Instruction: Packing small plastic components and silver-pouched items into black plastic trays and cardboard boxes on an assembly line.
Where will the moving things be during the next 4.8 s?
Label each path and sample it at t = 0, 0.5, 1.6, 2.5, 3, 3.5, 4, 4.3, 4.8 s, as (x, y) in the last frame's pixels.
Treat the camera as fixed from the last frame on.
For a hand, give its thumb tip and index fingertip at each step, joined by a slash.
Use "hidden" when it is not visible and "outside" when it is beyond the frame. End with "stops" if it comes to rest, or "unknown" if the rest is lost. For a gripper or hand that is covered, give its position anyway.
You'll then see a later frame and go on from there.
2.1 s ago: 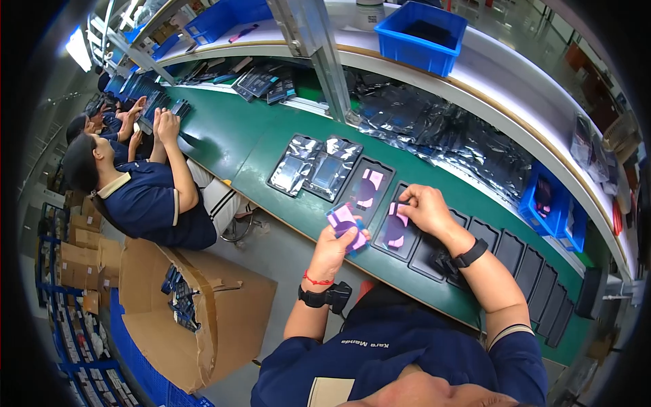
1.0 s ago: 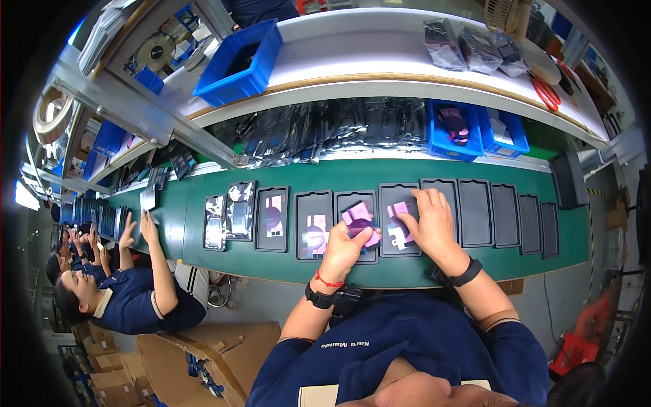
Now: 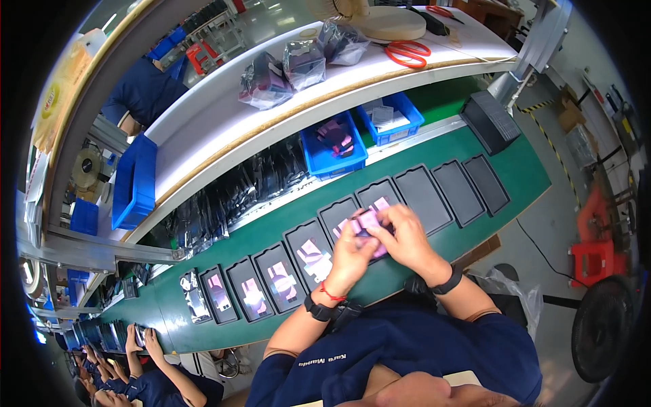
pink and black component: hidden hidden (433, 172) hidden hidden hidden hidden hidden (454, 197)
pink and black component: hidden hidden hidden (360, 145) (485, 180) hidden hidden hidden (481, 187)
left hand: (377, 241)/(368, 217) (345, 135)/(330, 131) (392, 159)/(387, 157) (350, 142)/(351, 141) (353, 221)/(355, 214) (310, 259)/(312, 252) (294, 270)/(296, 263) (298, 271)/(300, 264) (307, 249)/(312, 232)
right hand: (382, 220)/(391, 212) (444, 204)/(463, 182) (437, 184)/(439, 179) (430, 184)/(435, 173) (483, 182)/(492, 176) (373, 94)/(378, 83) (372, 73)/(372, 71) (410, 72)/(402, 74) (320, 228)/(311, 221)

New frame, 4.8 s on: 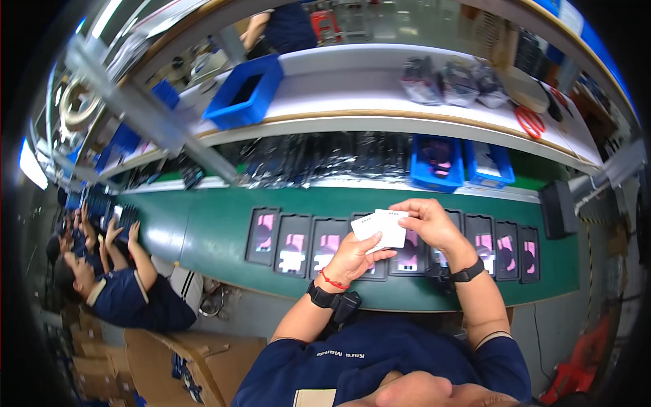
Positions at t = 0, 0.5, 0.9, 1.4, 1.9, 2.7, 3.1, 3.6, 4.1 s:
bunch of white cards: (376, 229) (276, 264) (245, 270) (262, 262) (263, 262) (323, 254) (329, 251) (349, 250) (367, 247)
white card: hidden (294, 256) (261, 235) stops
white card: hidden hidden hidden (282, 260) (300, 250) (291, 258) stops
white card: hidden hidden hidden hidden hidden (339, 256) (364, 254) (346, 256) (329, 257)
left hand: (379, 235)/(386, 223) (281, 263)/(279, 252) (250, 268)/(248, 261) (275, 261)/(273, 253) (270, 264)/(266, 253) (326, 259)/(329, 246) (341, 255)/(341, 243) (362, 256)/(364, 243) (376, 255)/(377, 244)
right hand: (397, 223)/(392, 214) (296, 251)/(299, 245) (267, 237)/(266, 229) (288, 258)/(289, 254) (301, 244)/(307, 242) (343, 248)/(343, 242) (356, 252)/(367, 240) (376, 250)/(378, 244) (392, 252)/(397, 247)

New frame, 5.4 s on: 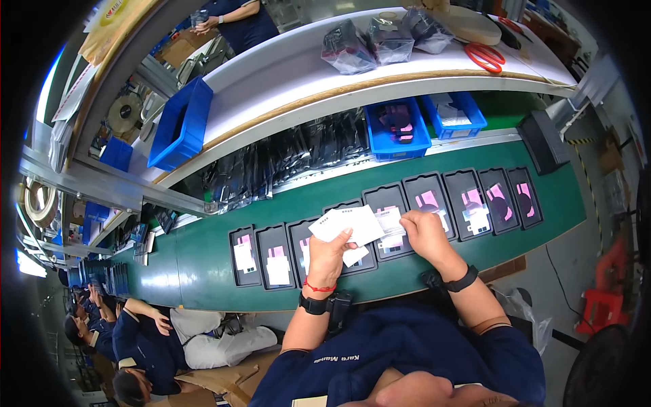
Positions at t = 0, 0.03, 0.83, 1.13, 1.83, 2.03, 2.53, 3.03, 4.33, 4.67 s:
bunch of white cards: (347, 225) (347, 224) (391, 205) (419, 209) (446, 204) (450, 200) (456, 198) (467, 201) hidden hidden
white card: (390, 222) (389, 221) (365, 227) (357, 229) stops
white card: hidden hidden hidden hidden hidden (446, 205) (482, 204) (470, 198) stops
left hand: (348, 230)/(345, 217) (350, 230)/(346, 217) (403, 210)/(399, 199) (426, 216)/(427, 204) (457, 209)/(458, 200) (456, 204)/(458, 196) (463, 205)/(461, 196) (477, 210)/(475, 200) (443, 108)/(436, 103) (380, 172)/(376, 170)
right hand: (400, 223)/(405, 220) (401, 221)/(406, 214) (426, 213)/(439, 216) (446, 206)/(442, 206) (458, 203)/(461, 202) (476, 200)/(477, 196) (499, 194)/(500, 193) (485, 208)/(488, 215) (495, 199)/(507, 187) (483, 187)/(494, 163)

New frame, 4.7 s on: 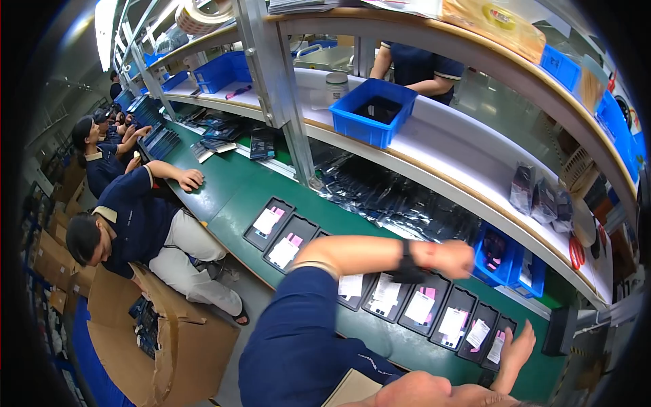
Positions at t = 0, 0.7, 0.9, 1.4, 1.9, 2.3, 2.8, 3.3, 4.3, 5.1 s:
silver pouch: hidden hidden (340, 166) (324, 184) (271, 223) stops
silver pouch: hidden hidden hidden (366, 203) (286, 240) (289, 247) stops
silver pouch: hidden hidden hidden hidden hidden hidden (362, 264) (362, 278) stops
left hand: (463, 275)/(460, 272) (331, 182)/(341, 163) (332, 182)/(337, 174) (314, 186)/(321, 175) (269, 247)/(268, 229) (275, 245)/(274, 224) (335, 227)/(342, 217) (355, 210)/(370, 204) (320, 286)/(325, 263) (370, 237)/(373, 205)
right hand: (508, 334)/(526, 323) (363, 209)/(379, 177) (376, 217)/(382, 197) (375, 214)/(376, 202) (280, 273)/(287, 247) (328, 231)/(340, 205) (360, 265)/(361, 247) (369, 249)/(380, 248) (367, 214)/(371, 194) (401, 249)/(403, 238)

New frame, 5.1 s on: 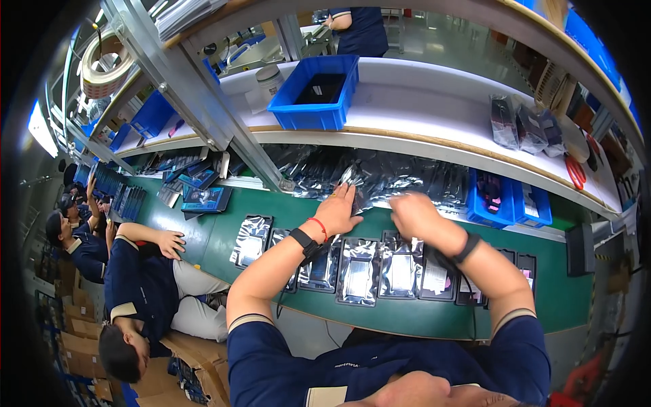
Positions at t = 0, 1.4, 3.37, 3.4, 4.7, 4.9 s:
silver pouch: hidden (437, 261) (329, 239) stops
silver pouch: hidden (467, 271) (488, 268) (487, 267) (367, 245) (367, 245)
silver pouch: hidden hidden (518, 279) (517, 279) (406, 249) (406, 249)
left hand: (361, 220)/(353, 186) (439, 308)/(448, 267) (495, 317)/(497, 281) (495, 317)/(497, 280) (241, 251)/(220, 242) (296, 254)/(286, 243)
right hand: (397, 223)/(395, 210) (491, 285)/(468, 275) (508, 315)/(520, 290) (507, 314)/(520, 289) (478, 292)/(495, 268) (571, 261)/(585, 254)

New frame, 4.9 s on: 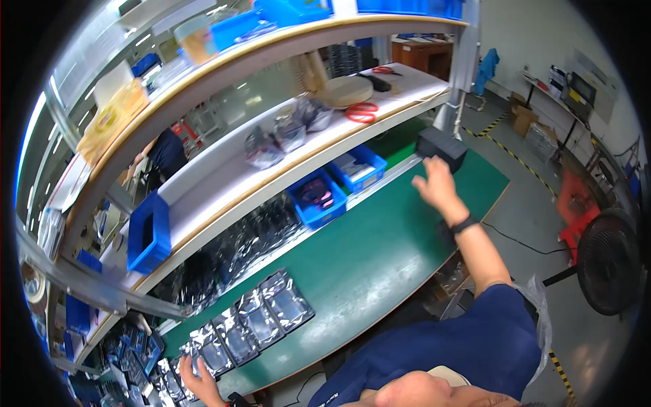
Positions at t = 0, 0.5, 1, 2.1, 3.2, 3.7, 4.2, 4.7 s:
stack of black trays: (440, 149) (415, 176) (437, 168) hidden hidden hidden (415, 171) (415, 171)
short stack of black trays: hidden hidden (408, 190) (315, 256) (300, 269) (344, 260) (371, 250) (376, 260)
left hand: (196, 365)/(187, 362) (417, 206)/(406, 208) (416, 197)/(417, 199) (339, 271)/(320, 265) (318, 278)/(312, 283) (346, 263)/(341, 273) (345, 271)/(341, 272) (361, 264)/(361, 276)
right hand: (414, 183)/(423, 163) (428, 176)/(441, 173) (449, 165)/(458, 170) (407, 201)/(413, 201) (366, 234)/(372, 239) (366, 247)/(368, 244) (385, 248)/(386, 252) (387, 248)/(388, 255)

